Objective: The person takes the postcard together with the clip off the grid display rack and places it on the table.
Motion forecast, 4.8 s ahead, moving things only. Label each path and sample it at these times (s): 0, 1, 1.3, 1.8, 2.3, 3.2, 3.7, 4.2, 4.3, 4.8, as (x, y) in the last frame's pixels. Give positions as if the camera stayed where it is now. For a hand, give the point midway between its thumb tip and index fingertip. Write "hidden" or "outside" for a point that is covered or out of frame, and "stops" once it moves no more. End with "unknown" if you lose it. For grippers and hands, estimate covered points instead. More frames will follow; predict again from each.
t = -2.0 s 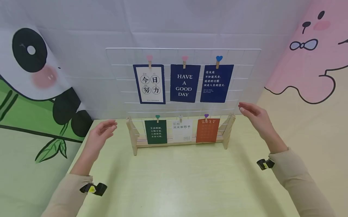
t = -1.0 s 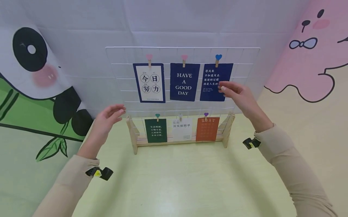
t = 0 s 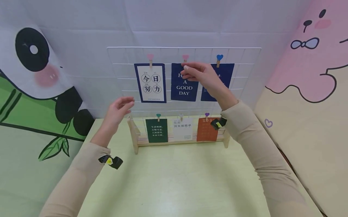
white postcard with blue border: (151, 83) (151, 83) (151, 83) (151, 84) (151, 84) (151, 87) (148, 91) (141, 99) (140, 100) (135, 105)
wooden clip with pink heart: (151, 60) (151, 60) (151, 60) (151, 59) (151, 60) (151, 60) (159, 69) (175, 79) (178, 82) (191, 91)
left hand: (129, 100) (135, 96) (137, 96) (139, 97) (140, 97) (139, 100) (136, 104) (130, 111) (130, 112) (126, 117)
right hand: (179, 67) (151, 59) (150, 57) (144, 56) (145, 56) (143, 55) (152, 64) (169, 75) (172, 77) (185, 87)

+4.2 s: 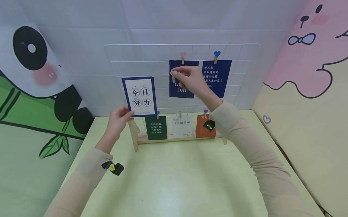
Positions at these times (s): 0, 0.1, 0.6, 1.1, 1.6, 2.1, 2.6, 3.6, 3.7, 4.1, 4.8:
white postcard with blue border: (140, 97) (139, 98) (134, 103) (127, 110) (122, 118) (118, 125) (113, 131) (104, 148) (104, 149) (103, 153) (101, 158)
wooden clip with pink heart: (173, 77) (176, 79) (189, 88) (198, 97) (211, 106) (224, 112) (231, 117) (244, 134) (246, 136) (251, 142) (257, 148)
left hand: (130, 109) (129, 110) (125, 114) (120, 121) (115, 129) (109, 135) (104, 142) (94, 157) (93, 159) (91, 164) (87, 170)
right hand: (168, 73) (170, 75) (183, 84) (192, 93) (206, 103) (219, 108) (226, 114) (239, 131) (241, 132) (244, 138) (250, 146)

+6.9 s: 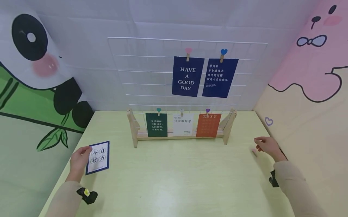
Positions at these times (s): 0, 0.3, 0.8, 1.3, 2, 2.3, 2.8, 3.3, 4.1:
right hand: (249, 140) (245, 133) (241, 123) (237, 113) (230, 98) (226, 92) (219, 84) (211, 75) (198, 61)

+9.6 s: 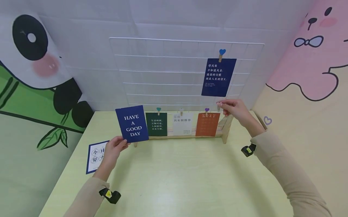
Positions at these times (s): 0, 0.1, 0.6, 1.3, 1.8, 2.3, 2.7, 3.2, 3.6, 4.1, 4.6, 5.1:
navy HAVE A GOOD DAY postcard: hidden (131, 126) (127, 136) (122, 147) (122, 152) (122, 154) (122, 156) (122, 156) (122, 157) (125, 161) stops
wooden clip with pink heart: hidden (220, 109) (230, 118) (237, 129) (243, 138) (249, 147) (248, 151) (248, 154) stops

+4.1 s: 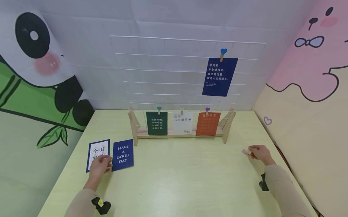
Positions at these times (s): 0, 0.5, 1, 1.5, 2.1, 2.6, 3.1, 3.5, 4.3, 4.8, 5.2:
left hand: (106, 156) (113, 144) (123, 137) (132, 129) (145, 122) (150, 117) (158, 111) (168, 105) (184, 98) (194, 94) (198, 92)
right hand: (244, 148) (238, 138) (235, 129) (231, 119) (224, 111) (221, 105) (220, 96) (222, 84) (225, 65) (222, 57) (218, 53)

